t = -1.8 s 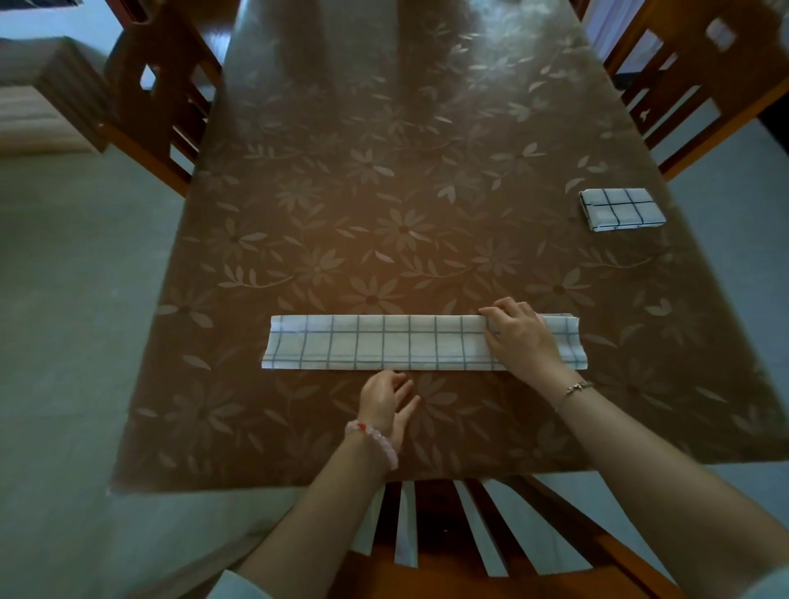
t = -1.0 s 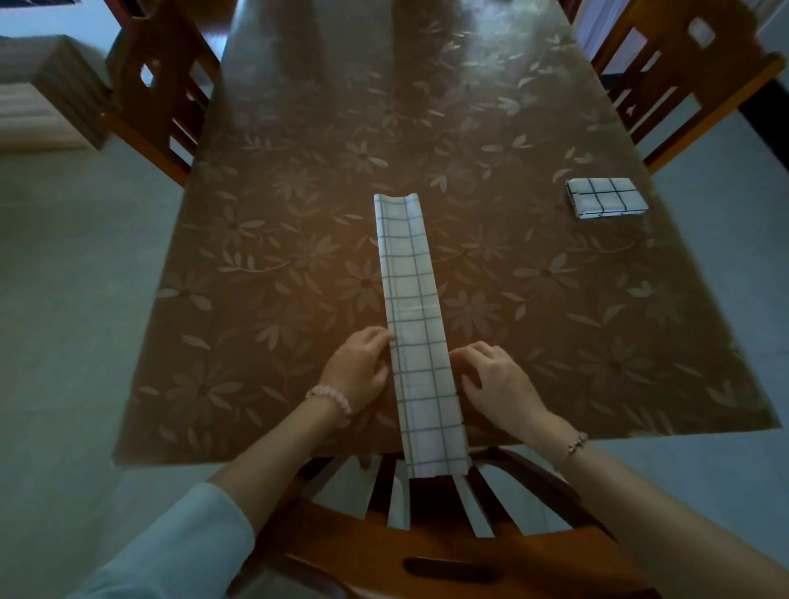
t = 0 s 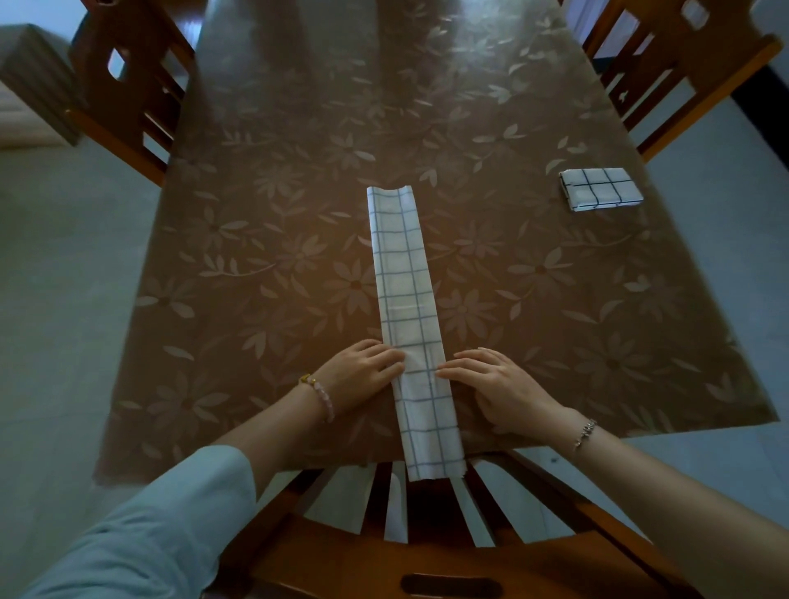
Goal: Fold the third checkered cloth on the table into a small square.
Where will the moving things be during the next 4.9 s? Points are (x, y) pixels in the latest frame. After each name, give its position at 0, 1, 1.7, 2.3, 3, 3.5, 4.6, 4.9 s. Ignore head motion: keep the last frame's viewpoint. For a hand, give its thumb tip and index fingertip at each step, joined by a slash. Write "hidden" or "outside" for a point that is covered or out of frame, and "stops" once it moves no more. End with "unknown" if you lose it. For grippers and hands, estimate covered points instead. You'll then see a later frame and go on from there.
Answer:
white cloth with grey checks: (412, 316) (421, 345) (419, 281) stops
left hand: (386, 379)/(397, 368) (376, 361)/(403, 334) (359, 316)/(371, 292) (395, 300)/(392, 275) (407, 285)/(398, 252) (402, 256)/(399, 225) (401, 364)/(399, 332) (398, 356)/(397, 343)
right hand: (476, 382)/(438, 368) (462, 439)/(447, 441) (431, 247)/(428, 247) (426, 247)/(436, 241) (417, 280)/(424, 250) (409, 316)/(413, 286) (453, 347)/(437, 319) (450, 363)/(436, 325)

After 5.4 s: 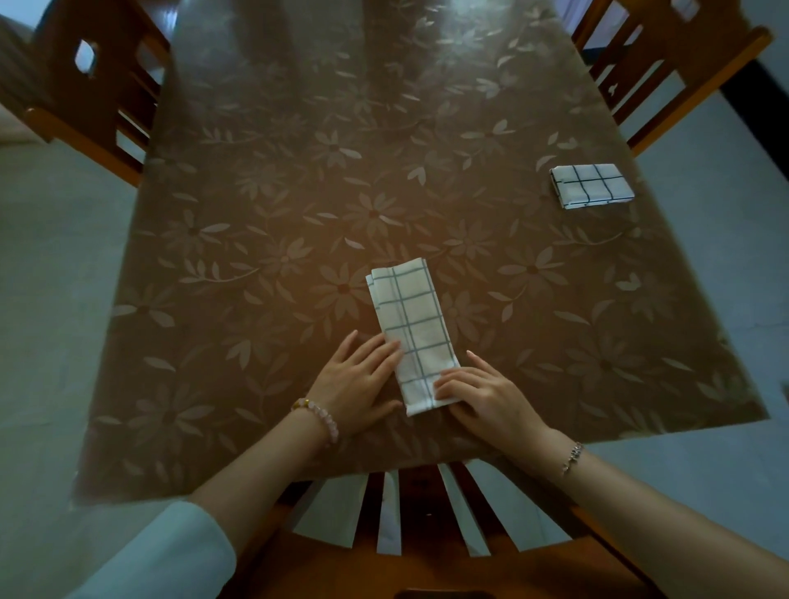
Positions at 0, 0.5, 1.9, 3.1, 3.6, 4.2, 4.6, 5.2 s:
white cloth with grey checks: (414, 333) (410, 326) (402, 318) (402, 319) (403, 346) (454, 335) (583, 389) outside
left hand: (400, 399)/(395, 354) (395, 369)/(394, 360) (372, 315)/(367, 285) (353, 308)/(344, 290) (389, 340)/(375, 331) (445, 340)/(438, 321) (528, 359)/(529, 352) outside
right hand: (447, 395)/(438, 396) (434, 364)/(430, 356) (426, 305)/(426, 272) (438, 297)/(438, 277) (444, 334)/(431, 326) (479, 367)/(469, 357) (630, 410)/(617, 395) outside

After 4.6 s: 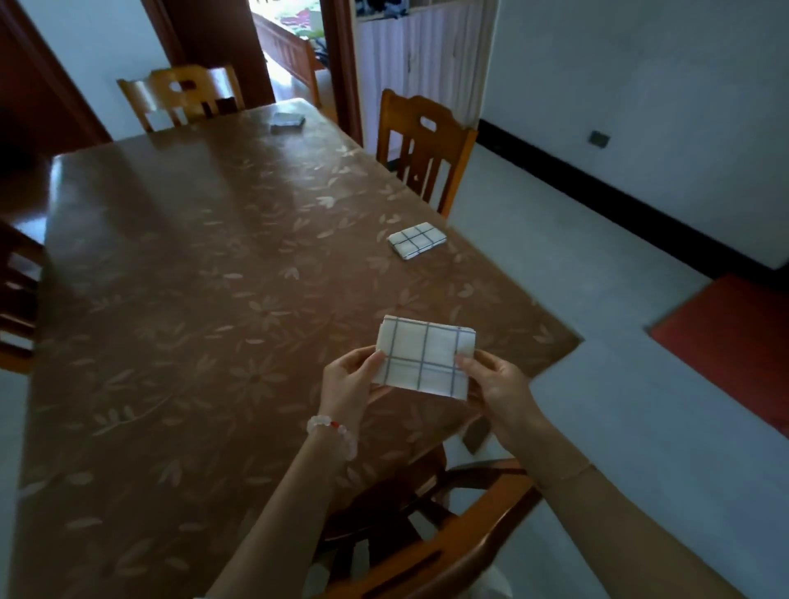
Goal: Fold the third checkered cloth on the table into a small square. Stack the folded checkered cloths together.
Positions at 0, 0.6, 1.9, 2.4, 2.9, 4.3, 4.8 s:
white cloth with grey checks: (425, 357) (660, 318) (540, 163) (479, 159) (440, 198) (429, 195) (432, 194)
left hand: (384, 353)/(385, 350) (601, 328)/(603, 328) (519, 190)/(509, 192) (471, 193)/(465, 195) (436, 234)/(431, 236) (432, 230)/(421, 244) (417, 225)/(404, 239)
right hand: (455, 356)/(448, 352) (667, 330)/(650, 317) (536, 180)/(527, 179) (465, 180)/(459, 180) (418, 214)/(409, 220) (409, 211)/(402, 219) (396, 198)/(382, 205)

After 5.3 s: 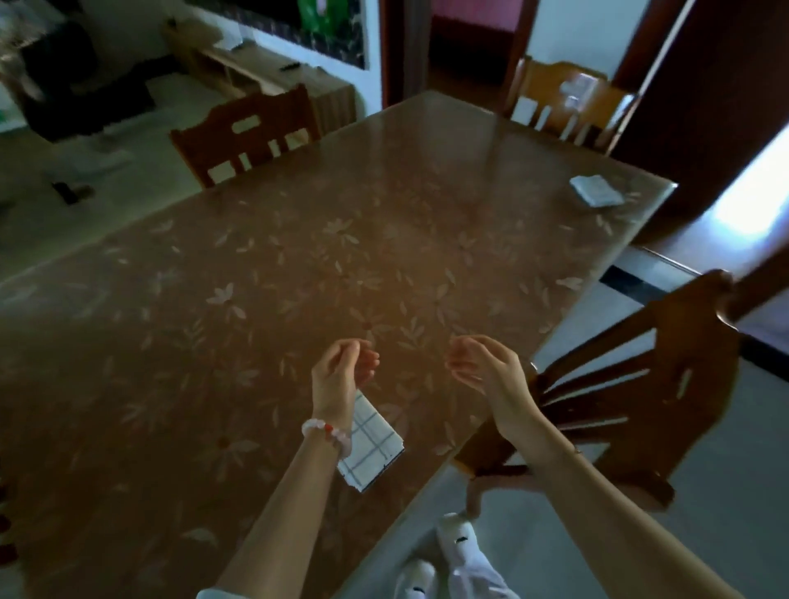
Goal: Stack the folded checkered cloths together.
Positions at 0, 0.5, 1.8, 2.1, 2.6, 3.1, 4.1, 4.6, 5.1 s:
small folded pale checkered cloth: (597, 190) (597, 190) (597, 190) (597, 190) (597, 190) (597, 190) (596, 191) (597, 185) (589, 171)
left hand: (356, 345)/(372, 347) (582, 332)/(605, 349) outside outside (783, 152)/outside (655, 167)/(661, 166) (591, 192)/(582, 191) (596, 190)/(585, 186) (592, 173)/(581, 178)
right hand: (463, 343)/(449, 345) (748, 405)/(722, 402) outside outside outside (693, 151)/(691, 154) (616, 178)/(606, 176) (610, 172)/(603, 175) (600, 155)/(593, 158)

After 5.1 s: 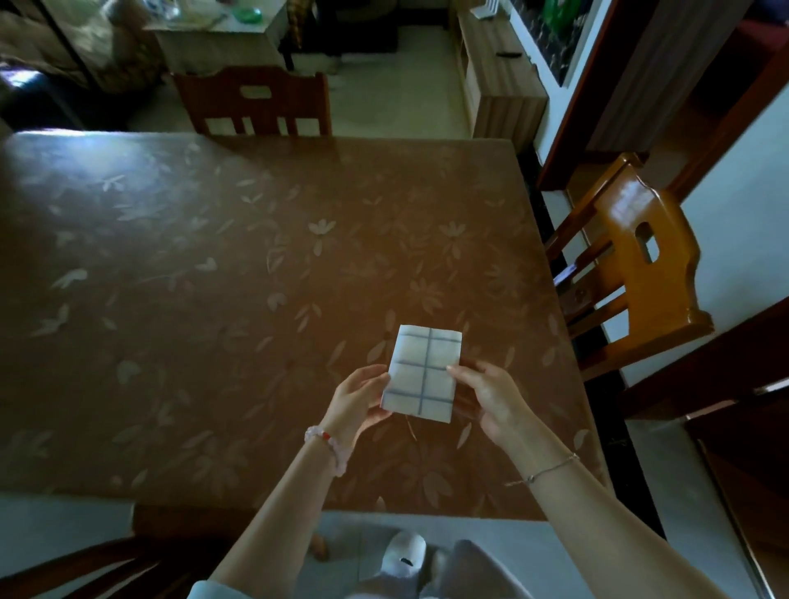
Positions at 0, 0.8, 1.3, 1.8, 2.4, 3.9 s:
small folded pale checkered cloth: (423, 373) (357, 471) outside outside outside outside
left hand: (391, 379)/(391, 371) (324, 501)/(322, 497) outside unknown
right hand: (446, 366)/(444, 361) (377, 433)/(368, 425) outside outside outside outside

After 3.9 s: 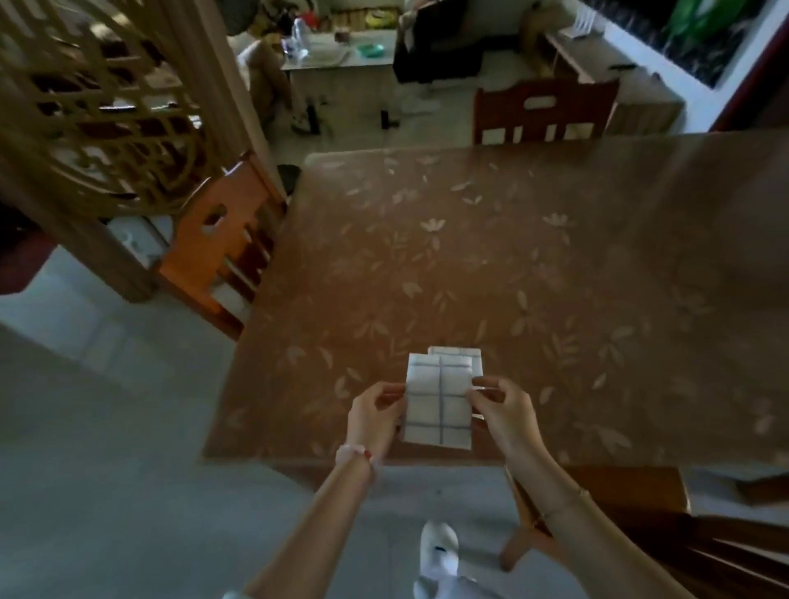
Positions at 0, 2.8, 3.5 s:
small folded pale checkered cloth: (439, 400) (455, 373) (458, 380)
left hand: (407, 396)/(410, 391) (413, 345)/(422, 345) (461, 333)/(464, 354)
right hand: (464, 389)/(469, 381) (505, 405)/(491, 398) (469, 438)/(453, 419)

